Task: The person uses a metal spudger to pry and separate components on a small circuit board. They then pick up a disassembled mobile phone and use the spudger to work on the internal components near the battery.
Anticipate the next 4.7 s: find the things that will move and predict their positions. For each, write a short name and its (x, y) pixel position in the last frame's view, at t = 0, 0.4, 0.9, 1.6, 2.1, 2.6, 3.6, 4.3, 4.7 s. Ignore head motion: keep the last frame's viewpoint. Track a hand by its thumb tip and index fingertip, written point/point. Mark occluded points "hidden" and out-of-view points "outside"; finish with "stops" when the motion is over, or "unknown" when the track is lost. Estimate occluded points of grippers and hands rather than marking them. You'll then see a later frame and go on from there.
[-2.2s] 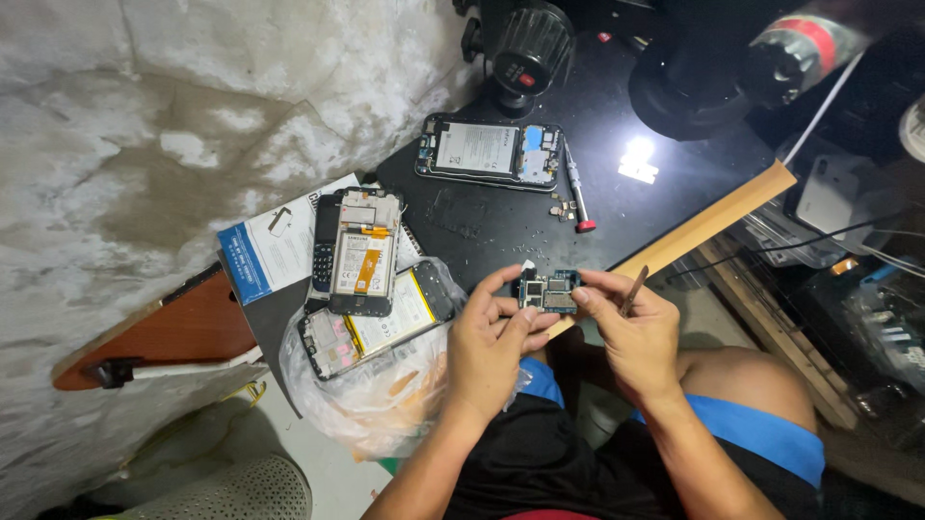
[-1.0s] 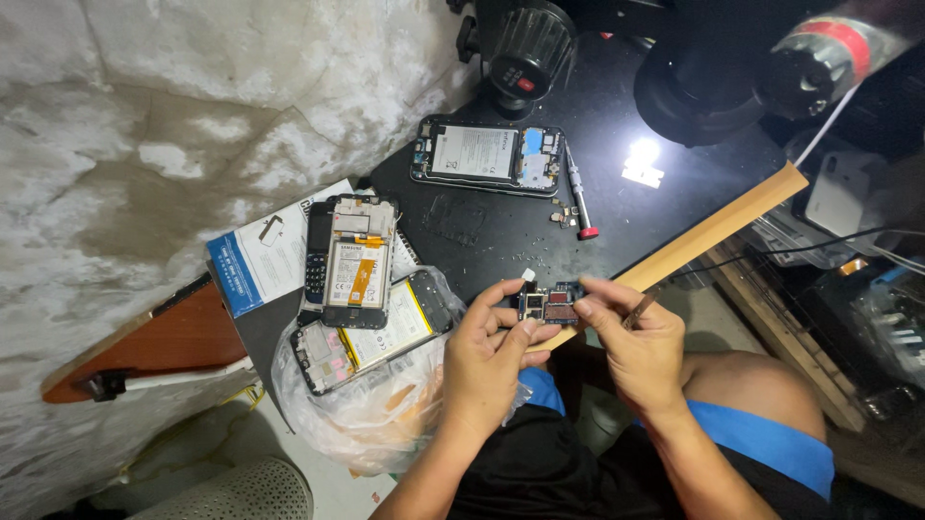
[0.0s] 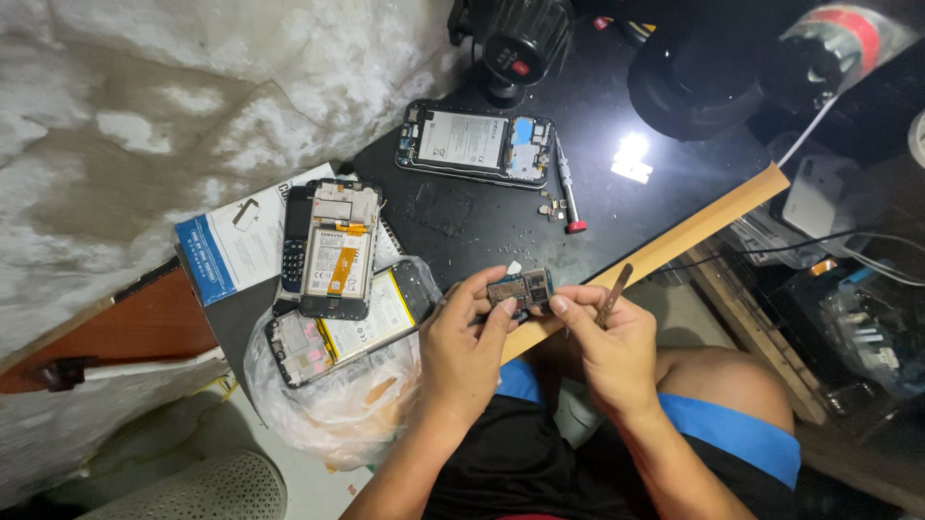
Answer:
metal spudger: (611, 299) (610, 301) (611, 299) (612, 297) (612, 289) (604, 281) (617, 316) (623, 322) (616, 315)
left hand: (511, 303)/(502, 269) (509, 304)/(505, 272) (511, 302)/(507, 273) (513, 301)/(509, 272) (494, 288)/(508, 264) (487, 283)/(498, 262) (508, 298)/(503, 255) stops
right hand: (559, 301)/(555, 291) (558, 304)/(553, 292) (559, 303)/(552, 292) (561, 303)/(554, 292) (565, 293)/(554, 288) (561, 284)/(548, 280) (576, 305)/(568, 291) stops

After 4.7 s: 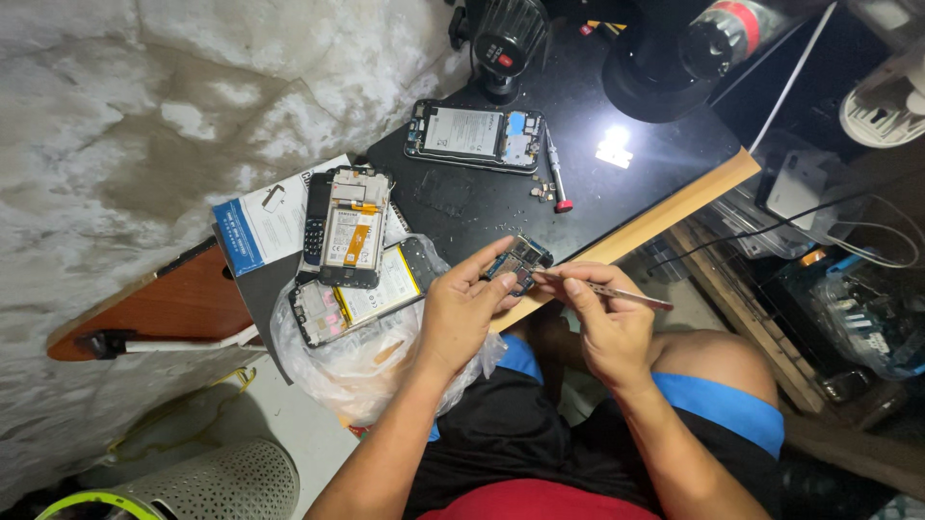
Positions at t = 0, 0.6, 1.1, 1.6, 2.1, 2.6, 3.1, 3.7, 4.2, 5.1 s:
small circuit board: (520, 263) (522, 266) (525, 259) (530, 260) (545, 271) (560, 274) (567, 266) (564, 271) (548, 262) (539, 268)
metal spudger: (604, 290) (597, 280) (591, 282) (619, 268) (608, 263) (624, 277) (628, 278) (633, 278) (624, 274) (600, 296)
left hand: (512, 279)/(511, 239) (513, 282)/(514, 246) (513, 279)/(523, 262) (516, 291)/(526, 282) (531, 305)/(533, 295) (495, 288)/(498, 275) (296, 346)/(300, 333) (259, 353)/(256, 334) (482, 318)/(471, 270) (532, 301)/(517, 253)
right hand: (573, 283)/(566, 272) (575, 275)/(565, 269) (571, 277)/(559, 271) (618, 252)/(587, 261) (564, 278)/(564, 259) (584, 276)/(586, 258) (589, 270)/(592, 251) (590, 277)/(592, 259) (583, 275)/(581, 268) (565, 297)/(570, 271)

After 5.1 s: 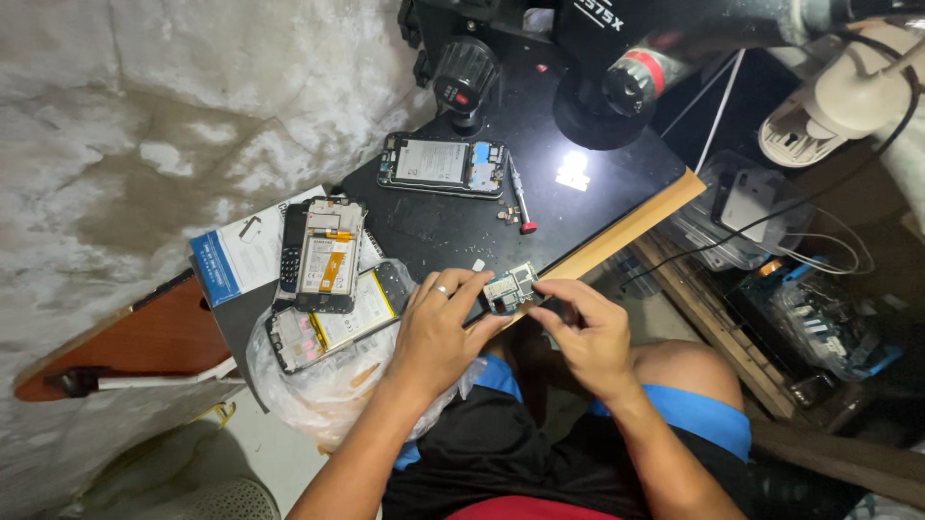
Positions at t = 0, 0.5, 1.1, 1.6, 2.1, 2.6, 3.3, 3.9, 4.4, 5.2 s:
small circuit board: (512, 287) (572, 231) (575, 154) (566, 156) stops
metal spudger: (571, 312) (629, 257) (600, 171) (608, 183) (597, 334) (582, 335) (596, 305) (627, 308) (604, 321) (606, 320)
disassembled phone with white battery and orange flex cable: (330, 256) (330, 256) (339, 249) (335, 240) (336, 226) (366, 243) (527, 297) (553, 313) (537, 322) (538, 329)
left hand: (505, 319)/(488, 273) (472, 356)/(455, 316) (375, 271)/(316, 236) (363, 262)/(311, 222) (316, 236)/(342, 214) (337, 250)/(378, 233) (533, 345)/(476, 271) (525, 362)/(532, 306) (534, 350)/(531, 323) (535, 361)/(530, 333)
right hand: (538, 314)/(541, 289) (607, 241)/(609, 226) (590, 159)/(593, 142) (600, 169)/(597, 149) (566, 314)/(567, 298) (554, 320)/(555, 304) (548, 309)/(542, 303) (583, 306)/(570, 300) (561, 320)/(574, 290) (575, 315)/(581, 292)

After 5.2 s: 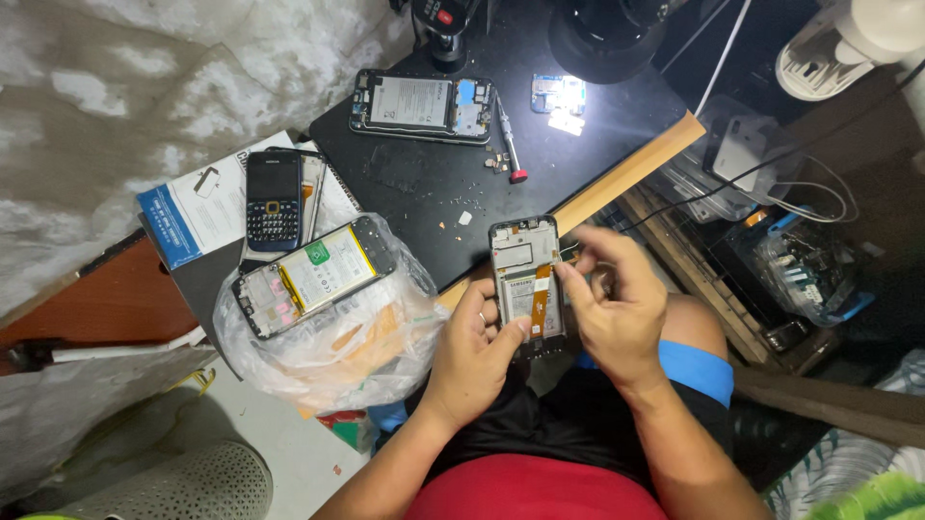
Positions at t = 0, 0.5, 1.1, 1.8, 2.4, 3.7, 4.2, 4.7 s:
metal spudger: (600, 274) (602, 300) (579, 282) (632, 294) (603, 339) (605, 268) (640, 298) (617, 305)
disassembled phone with white battery and orange flex cable: (529, 286) (517, 284) (494, 260) (504, 265) (516, 271) (518, 281) (513, 259) (517, 262)
left hand: (525, 319)/(520, 290) (518, 310)/(511, 283) (516, 312)/(486, 262) (518, 324)/(493, 264) (529, 328)/(501, 274) (525, 339)/(520, 277) (529, 314)/(514, 263) (531, 317)/(521, 271)
right hand: (567, 270)/(574, 246) (563, 300)/(561, 290) (595, 307)/(582, 259) (605, 292)/(600, 280) (567, 294)/(568, 283) (609, 264)/(591, 264) (607, 287)/(597, 277) (594, 291)/(581, 281)

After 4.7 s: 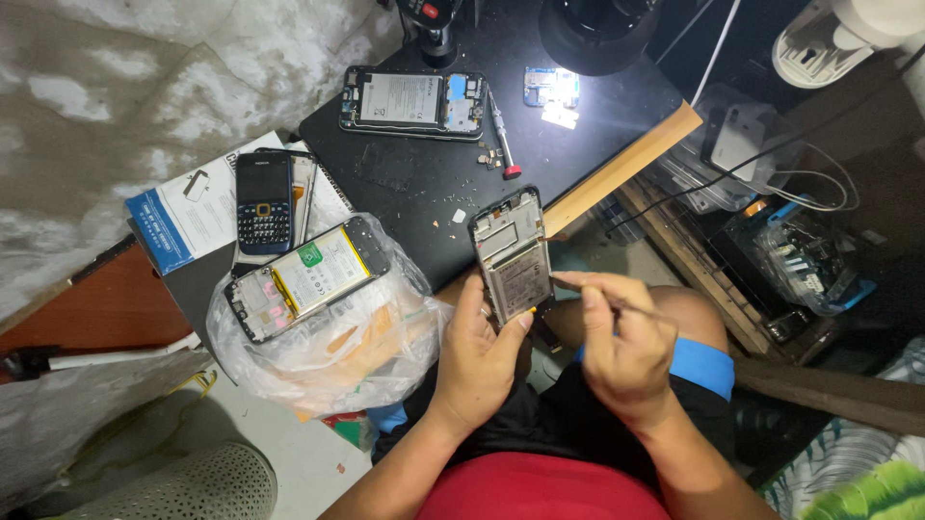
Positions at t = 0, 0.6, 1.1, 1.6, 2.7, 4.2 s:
metal spudger: (614, 300) (622, 262) (599, 276) (602, 275) (591, 277) (675, 271)
left hand: (528, 315)/(517, 268) (526, 319)/(509, 260) (529, 319)/(506, 246) (528, 316)/(479, 227) (524, 309)/(459, 218) (557, 335)/(497, 221)
right hand: (591, 287)/(577, 277) (598, 268)/(582, 266) (606, 267)/(588, 276) (605, 268)/(586, 277) (603, 268)/(583, 275) (651, 267)/(635, 260)

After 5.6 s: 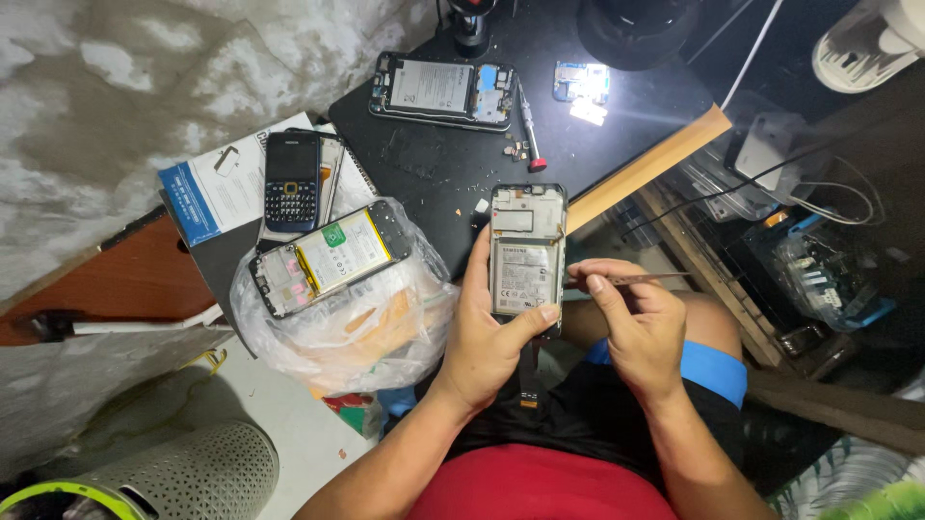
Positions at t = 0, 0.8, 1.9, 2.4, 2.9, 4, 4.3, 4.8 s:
metal spudger: (626, 279) (606, 276) (620, 285) (637, 279) (631, 279) (623, 284) (611, 271) (385, 157)
disassembled phone with white battery and orange flex cable: (526, 259) (544, 268) (551, 261) (566, 272) (581, 276) (561, 284) (546, 275) (345, 194)
dark keypad phone: (292, 182) (292, 182) (292, 182) (292, 182) (292, 182) (286, 159) (225, 165) (244, 175)
left hand: (555, 311)/(510, 218) (554, 315)/(513, 230) (545, 289)/(548, 264) (567, 295)/(552, 267) (572, 317)/(556, 272) (305, 183)/(268, 162) (189, 164)/(243, 161) (206, 183)/(265, 171)
right hand: (596, 280)/(585, 268) (569, 284)/(562, 280) (575, 297)/(578, 259) (601, 306)/(596, 267) (594, 294)/(593, 281) (590, 294)/(584, 290) (577, 279)/(570, 275) (359, 201)/(377, 199)

